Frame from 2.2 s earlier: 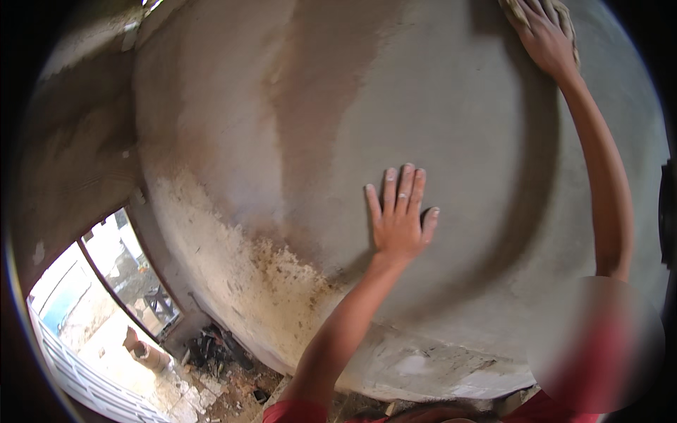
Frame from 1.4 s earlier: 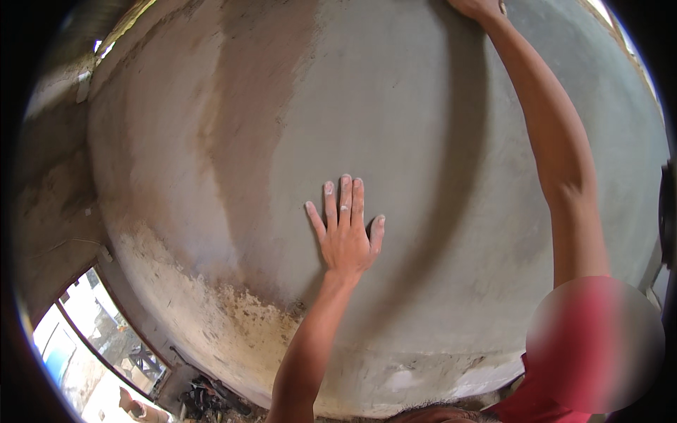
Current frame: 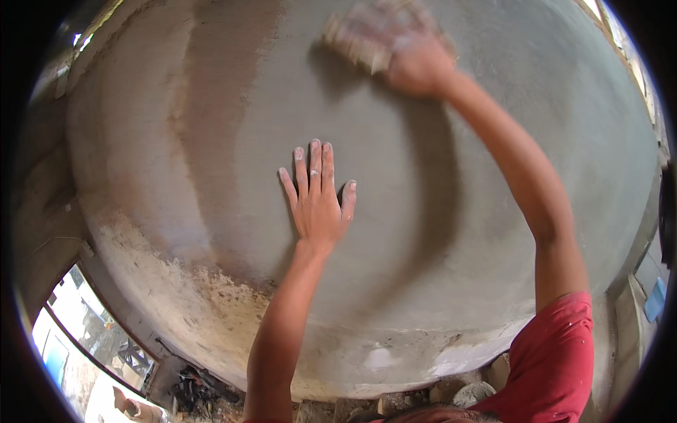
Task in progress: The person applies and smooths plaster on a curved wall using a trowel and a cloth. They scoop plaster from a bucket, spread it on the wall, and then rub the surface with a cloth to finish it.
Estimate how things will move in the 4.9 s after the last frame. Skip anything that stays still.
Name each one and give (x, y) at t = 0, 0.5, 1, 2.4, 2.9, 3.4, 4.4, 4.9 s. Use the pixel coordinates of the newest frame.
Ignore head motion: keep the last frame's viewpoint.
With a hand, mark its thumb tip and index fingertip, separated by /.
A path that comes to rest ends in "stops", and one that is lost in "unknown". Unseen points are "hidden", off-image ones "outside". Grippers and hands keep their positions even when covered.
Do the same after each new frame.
folded beige cloth: (383, 36) (411, 50) (508, 42) (517, 94) (496, 133) (525, 136) (573, 164) (511, 158)
left hand: (349, 185)/(325, 147) (360, 180)/(339, 139) (382, 178)/(367, 134) (416, 132)/(407, 86) unknown
right hand: (370, 56)/(341, 32) (407, 68)/(377, 43) (484, 16)/outside (503, 107)/(498, 72) (491, 153)/(470, 125) (513, 150)/(510, 124) (553, 162)/(574, 143) (497, 166)/(496, 138)

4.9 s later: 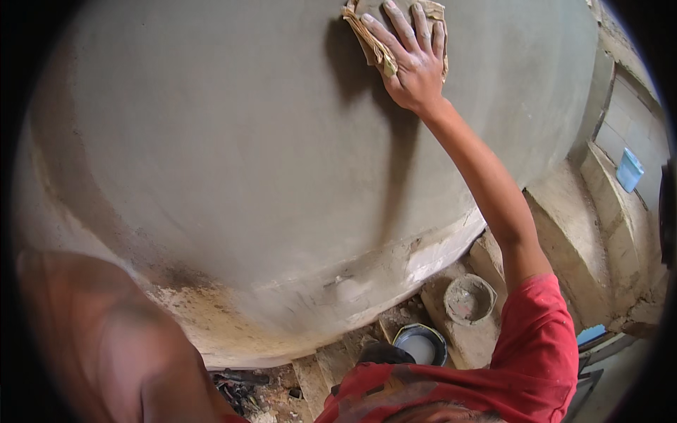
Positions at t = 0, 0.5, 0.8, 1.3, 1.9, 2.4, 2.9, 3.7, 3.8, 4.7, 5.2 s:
folded beige cloth: (398, 34) (406, 39) (423, 52) (442, 58) (421, 10) outside outside hidden hidden outside outside
right hand: (382, 48)/(370, 17) (382, 62)/(379, 33) (387, 65)/(382, 36) (425, 75)/(416, 45) (403, 16)/outside unknown

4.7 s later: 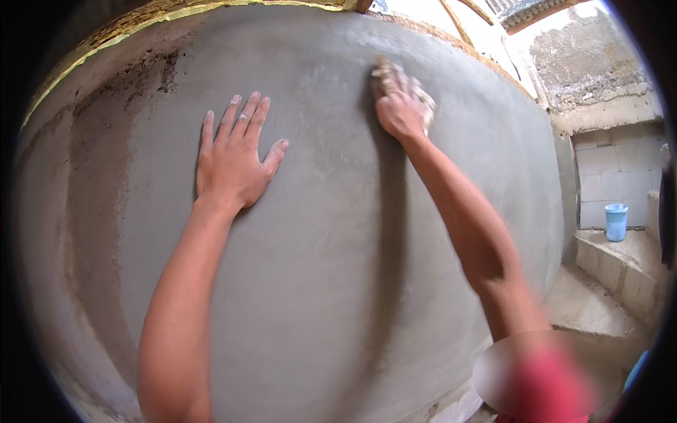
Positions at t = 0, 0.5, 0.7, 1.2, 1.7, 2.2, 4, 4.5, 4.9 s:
folded beige cloth: (402, 95) (404, 106) (353, 124) (401, 131) (430, 137) (389, 160) (418, 171) (445, 166) (452, 170)
right hand: (370, 99)/(368, 64) (377, 117)/(375, 76) (351, 144)/(325, 103) (384, 151)/(365, 111) (402, 146)/(398, 107) (391, 174)/(376, 134) (406, 187)/(393, 154) (413, 169)/(419, 140) (425, 176)/(421, 147)

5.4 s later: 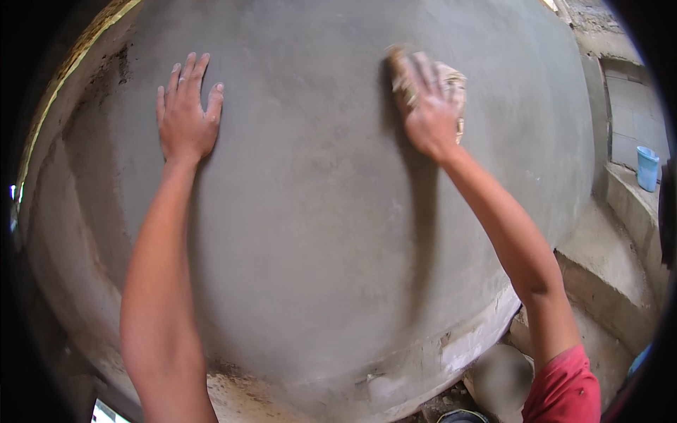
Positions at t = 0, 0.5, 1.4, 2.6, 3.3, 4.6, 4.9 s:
folded beige cloth: (428, 89) (383, 158) (398, 167) (375, 199) (401, 140) (432, 162) (426, 191)
left hand: (212, 88)/(203, 57) (207, 93)/(197, 61) (205, 91)/(196, 60) (230, 120)/(214, 84) (273, 204)/(245, 165) (267, 209)/(243, 170) (266, 207)/(242, 169)
right hand: (407, 103)/(398, 70) (390, 166)/(357, 139) (392, 182)/(370, 157) (370, 205)/(348, 180) (376, 165)/(360, 126) (400, 184)/(402, 150) (407, 205)/(402, 174)

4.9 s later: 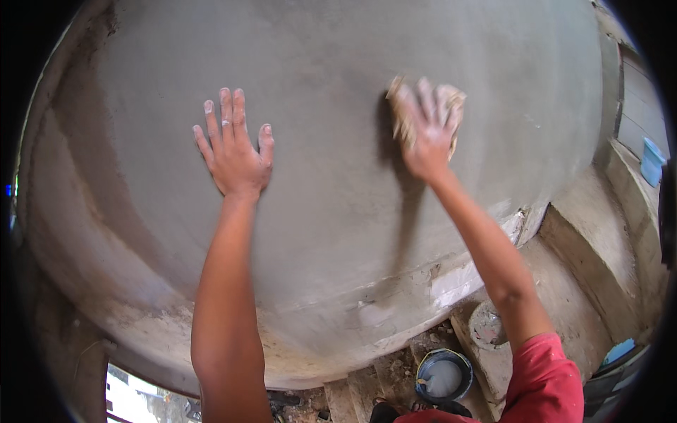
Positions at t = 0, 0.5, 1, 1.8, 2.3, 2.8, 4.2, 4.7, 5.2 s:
folded beige cloth: (426, 114) (442, 98) (443, 123) (461, 118) (453, 147) (448, 182) (488, 127) (443, 111) (397, 165)
right hand: (407, 126)/(402, 95) (410, 115)/(412, 81) (415, 139)/(422, 108) (427, 130)/(442, 98) (432, 141)/(451, 116) (427, 182)/(442, 154) (459, 124)/(485, 108) (408, 131)/(421, 97) (373, 178)/(373, 148)

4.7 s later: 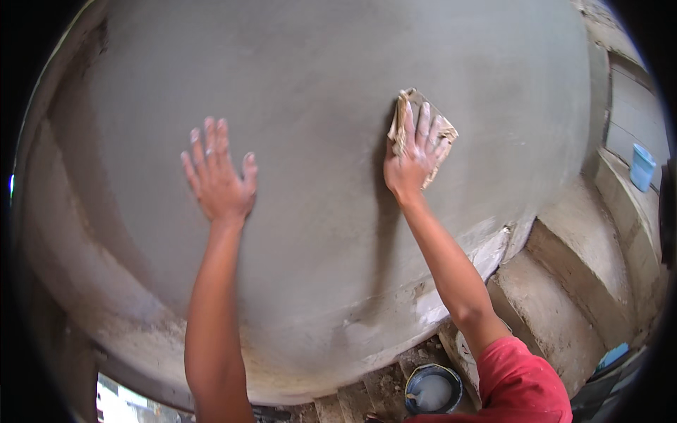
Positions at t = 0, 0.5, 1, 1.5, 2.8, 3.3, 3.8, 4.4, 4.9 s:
folded beige cloth: (421, 133) (375, 189) (345, 208) (321, 190) (246, 155) (217, 130) (224, 125) (255, 228) (280, 219)
left hand: (243, 157)/(219, 121) (252, 156)/(226, 118) (261, 160)/(233, 121) (240, 176)/(218, 137) (220, 202)/(193, 168) (212, 228)/(187, 196) (207, 233)/(183, 203) stops
right hand: (386, 154)/(399, 120) (351, 202)/(351, 172) (323, 212)/(317, 184) (303, 198)/(288, 167) (246, 170)/(208, 140) (216, 158)/(179, 131) (223, 157)/(187, 124) (246, 227)/(224, 204) (271, 224)/(250, 202)

